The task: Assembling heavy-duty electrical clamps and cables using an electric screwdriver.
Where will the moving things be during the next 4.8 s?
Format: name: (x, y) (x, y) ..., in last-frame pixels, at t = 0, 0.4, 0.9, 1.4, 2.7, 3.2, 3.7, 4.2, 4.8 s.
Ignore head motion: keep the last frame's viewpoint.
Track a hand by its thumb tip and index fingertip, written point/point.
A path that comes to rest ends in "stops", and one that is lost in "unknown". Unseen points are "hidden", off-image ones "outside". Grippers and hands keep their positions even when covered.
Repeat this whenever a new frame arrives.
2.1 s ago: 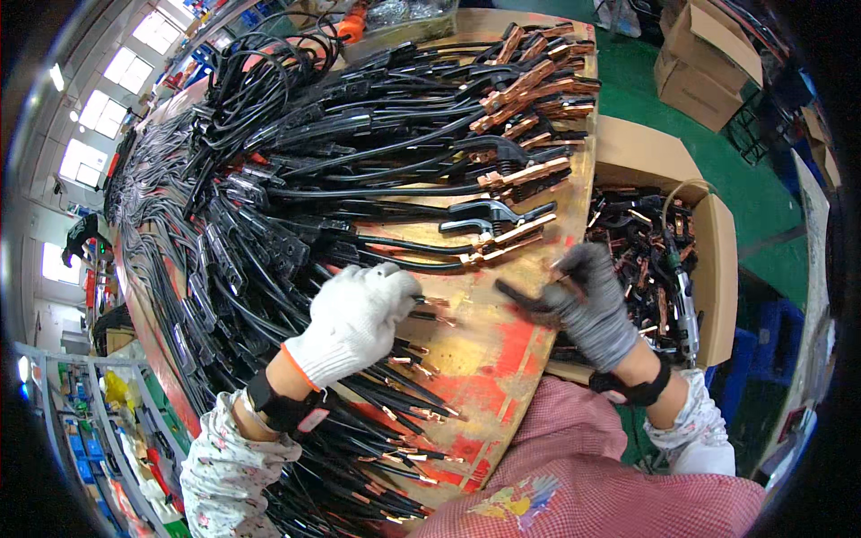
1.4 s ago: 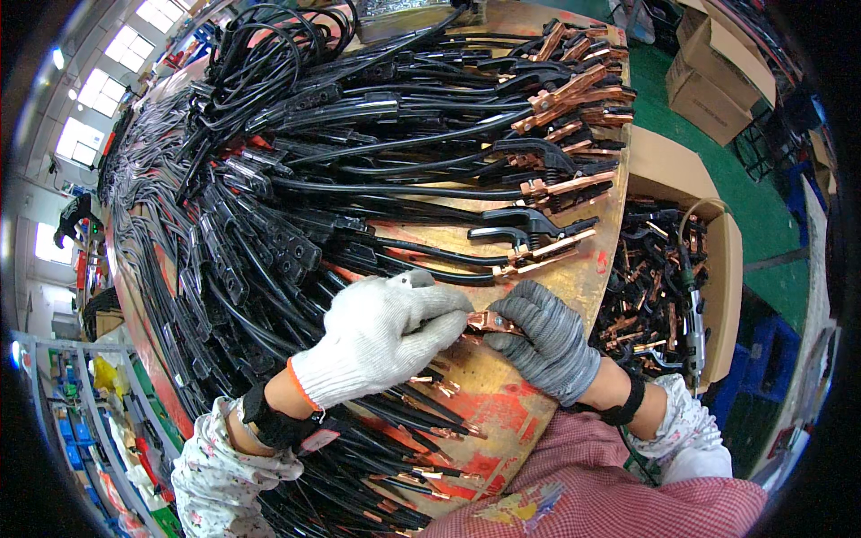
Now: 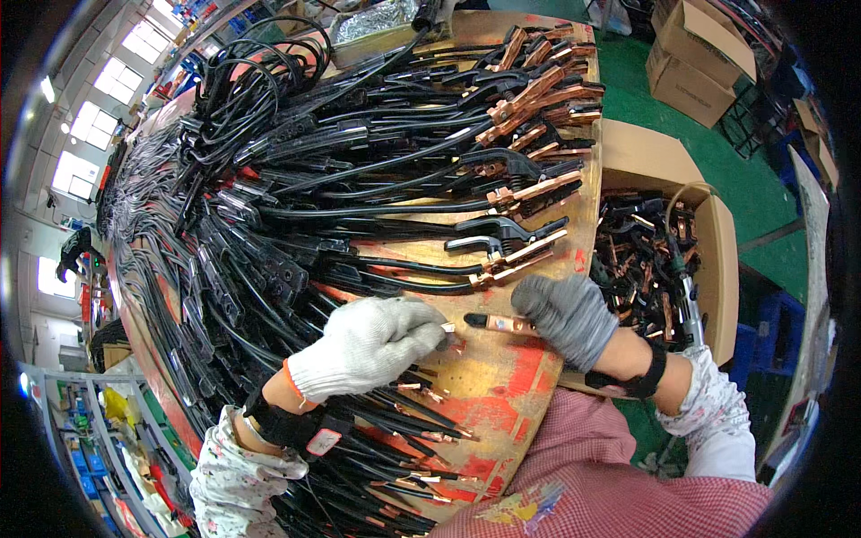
silver power screwdriver: (691, 303) (691, 303) (691, 303) (691, 303) (695, 283) (604, 228) (549, 254) (669, 219) (712, 294)
copper and black clamp: (509, 324) (489, 321) (474, 335) (470, 326) (484, 309) (472, 305) (460, 307) (465, 302) (503, 198)
black cable: (323, 304) (322, 299) (319, 309) (314, 296) (328, 290) (326, 293) (328, 304) (336, 270) (353, 232)
left hand: (437, 332)/(437, 332) (435, 330)/(434, 330) (436, 341)/(435, 342) (422, 336)/(422, 324) (445, 328)/(443, 300) (446, 323)/(437, 305) (445, 333)/(435, 316) (429, 315)/(427, 300) (454, 251)/(435, 204)
right hand: (505, 315)/(519, 308) (491, 335)/(496, 316) (463, 342)/(462, 323) (460, 338)/(458, 318) (705, 254)/(682, 253) (525, 231)/(527, 182) (451, 291)/(452, 267) (510, 243)/(532, 211) (657, 269)/(671, 245)

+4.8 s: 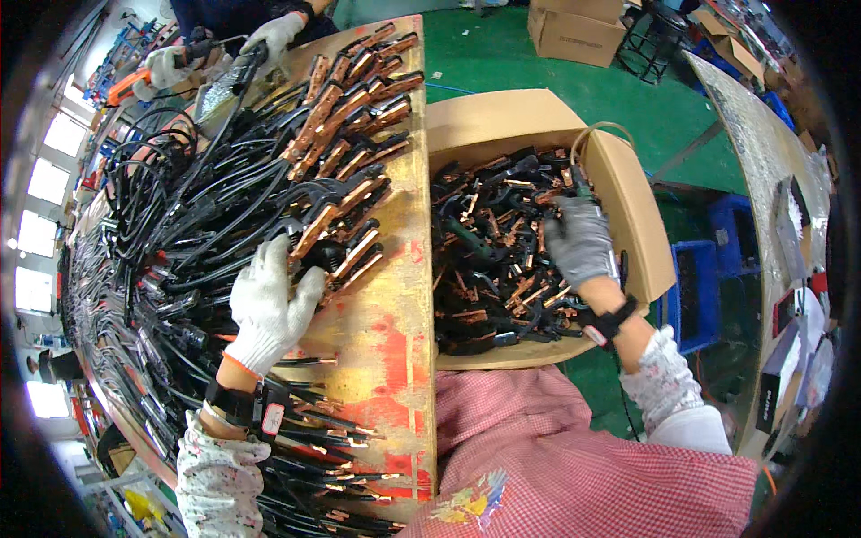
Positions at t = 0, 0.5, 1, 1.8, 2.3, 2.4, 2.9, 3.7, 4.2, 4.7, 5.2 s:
silver power screwdriver: (596, 235) (574, 244) (574, 244) (574, 244) (574, 244) (574, 244) (605, 230) (416, 241) (275, 330) (318, 325) (614, 229)
copper and black clamp: hidden hidden (433, 288) (388, 352) (376, 348) (376, 347) (387, 335) (373, 335) (375, 334) (368, 341) (371, 276)
black cable: hidden (238, 348) (261, 352) (254, 371) (248, 372) (249, 369) (263, 366) (260, 367) (274, 365) (265, 355) (250, 312)
left hand: (311, 274)/(284, 240) (326, 365)/(316, 348) (350, 349)/(348, 326) (351, 374)/(350, 376) (336, 369)/(331, 363) (341, 368)/(334, 363) (370, 375)/(355, 329) (362, 356)/(351, 337) (364, 356)/(353, 347) (358, 351)/(346, 345) (332, 309)/(338, 300)
right hand: (552, 225)/(561, 196) (511, 232)/(522, 241) (433, 296)/(437, 275) (382, 365)/(369, 350) (369, 358)/(361, 339) (367, 358)/(359, 339) (600, 248)/(620, 207) (439, 230)/(424, 175) (341, 352)/(333, 310) (340, 352)/(324, 334) (603, 241)/(615, 221)

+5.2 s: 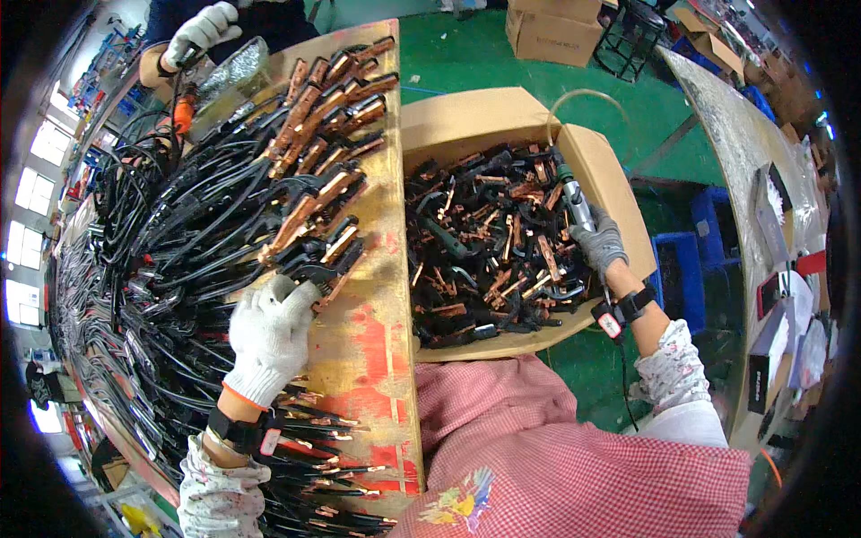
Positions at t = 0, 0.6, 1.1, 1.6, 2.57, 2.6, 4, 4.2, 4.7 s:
copper and black clamp: (339, 273) (353, 289) stops
copper and black clamp: hidden (535, 273) (420, 319) (364, 357) (334, 392) (335, 392) (339, 355) stops
black cable: (229, 315) (271, 338) stops
black cable: hidden hidden (204, 369) (211, 380) (212, 386) (212, 386) (220, 375) stops
left hand: (304, 308)/(310, 298) (243, 378)/(246, 364) (292, 368)/(295, 355) (289, 383)/(290, 360) (294, 386)/(294, 381) (301, 386)/(299, 379) (300, 364)/(308, 370) stops
right hand: (571, 229)/(583, 208) (533, 282)/(527, 264) (419, 332)/(417, 308) (350, 379)/(349, 330) (326, 397)/(323, 373) (329, 398)/(325, 374) (333, 369)/(332, 343) (334, 372)/(330, 349) (328, 363)/(323, 348)

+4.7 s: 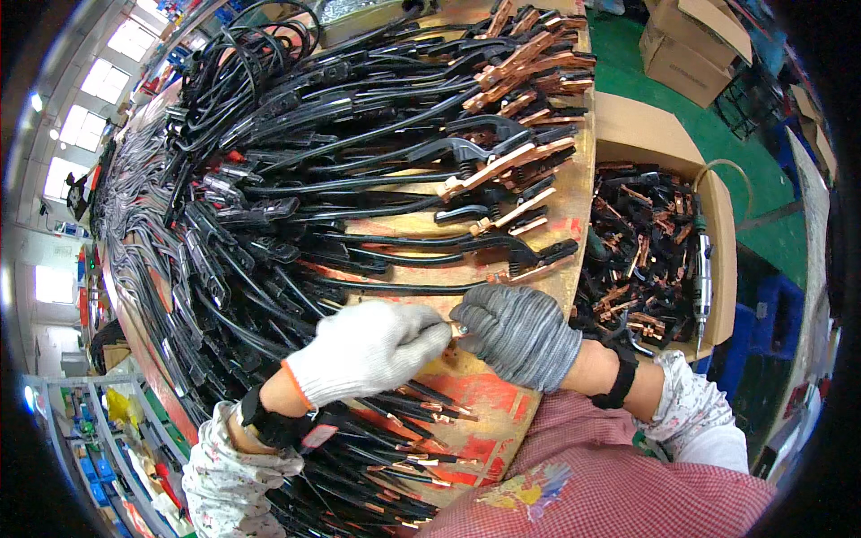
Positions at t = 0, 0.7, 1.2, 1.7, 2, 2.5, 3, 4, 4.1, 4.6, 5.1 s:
silver power screwdriver: (704, 276) (704, 276) (707, 266) (704, 261) (696, 229) (605, 295) (594, 374) (691, 254) stops
copper and black clamp: (476, 331) (472, 340) (504, 329) (496, 309) (492, 309) (475, 318) (481, 321) (513, 231) stops
black cable: (318, 315) (317, 317) (329, 309) (331, 307) (331, 304) (339, 312) (346, 313) (341, 256) (397, 262) stops
left hand: (443, 339)/(439, 333) (424, 348)/(422, 342) (468, 356)/(462, 309) (462, 333)/(454, 304) (456, 328)/(445, 310) (456, 336)/(450, 314) (460, 336)/(446, 321) (461, 279)/(469, 231) (432, 283)/(442, 247) (396, 333)/(394, 310) (401, 322)/(397, 319)
right hand: (466, 338)/(460, 318) (464, 343)/(455, 320) (687, 276)/(712, 244) (704, 245)/(699, 237) (718, 208)/(671, 155) (537, 308)/(551, 245) (544, 326)/(535, 245) (660, 258)/(661, 233) (626, 272)/(618, 259) (675, 229)/(676, 221) (598, 294)/(617, 286)

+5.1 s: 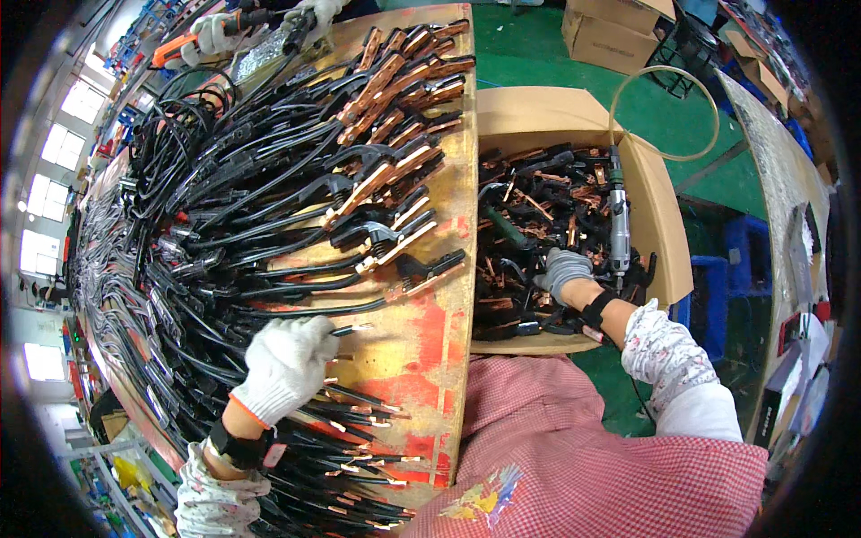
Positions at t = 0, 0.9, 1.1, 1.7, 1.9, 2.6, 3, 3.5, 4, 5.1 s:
silver power screwdriver: (620, 229) (620, 229) (620, 229) (620, 229) (620, 229) (620, 229) (620, 229) (620, 229) (620, 229) (539, 215)
copper and black clamp: hidden (562, 268) (502, 280) (395, 343) (396, 349) (387, 347) (386, 346) (386, 349) (396, 342) (388, 320)
black cable: (248, 336) (255, 341) (255, 341) (264, 349) (268, 351) (251, 351) (254, 352) (256, 353) (263, 353) (266, 348)
left hand: (326, 339)/(324, 337) (350, 336)/(356, 326) (347, 336)/(358, 332) (359, 353)/(363, 347) (365, 365)/(365, 367) (344, 361)/(346, 352) (349, 362)/(347, 353) (345, 364)/(347, 353) (370, 369)/(366, 334) (374, 347)/(361, 323)
right hand: (536, 281)/(555, 270) (565, 275)/(562, 251) (501, 296)/(500, 271) (393, 360)/(393, 336) (399, 355)/(388, 340) (381, 357)/(377, 335) (380, 358)/(377, 333) (378, 359)/(375, 340) (567, 227)/(579, 188) (559, 182)/(511, 191)

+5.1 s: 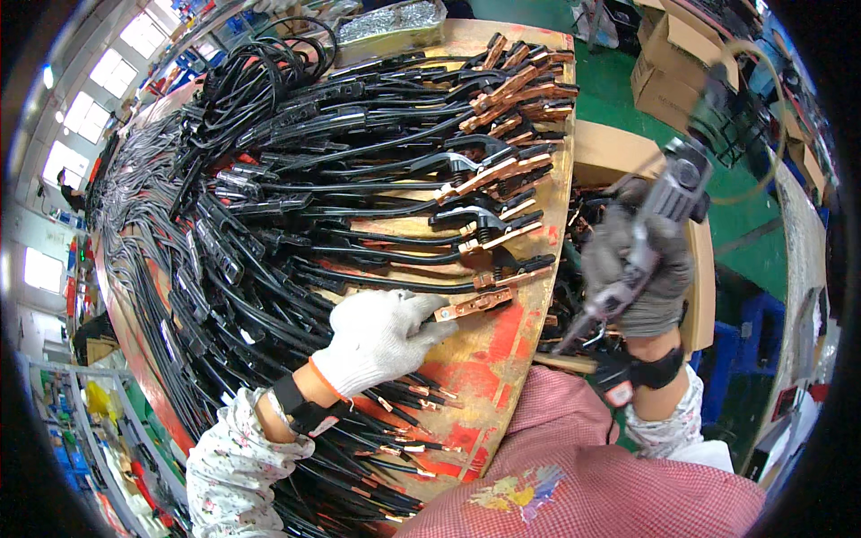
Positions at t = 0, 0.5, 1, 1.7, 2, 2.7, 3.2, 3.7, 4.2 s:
silver power screwdriver: (646, 235) (586, 204) (538, 228) (608, 254) (666, 247) (683, 265) stops
copper and black clamp: (476, 305) (472, 309) (464, 313) (462, 312) (474, 302) (491, 235) stops
black cable: (326, 309) (331, 311) (333, 310) (330, 304) (318, 289) (334, 250) (374, 270) stops
left hand: (450, 330)/(438, 304) (451, 333)/(438, 311) (451, 333)/(437, 317) (442, 328)/(433, 314) (434, 311)/(427, 294) (408, 275)/(419, 217) (370, 330)/(364, 316) (350, 351)/(347, 328) (315, 336)/(318, 327)
right hand: (667, 213)/(624, 212) (625, 186)/(581, 147) (534, 259)/(522, 211) (501, 278)/(508, 232) (635, 236)/(633, 230) (631, 240)/(627, 216) (645, 240)/(645, 230) (644, 247)/(641, 229) (636, 256)/(644, 240)

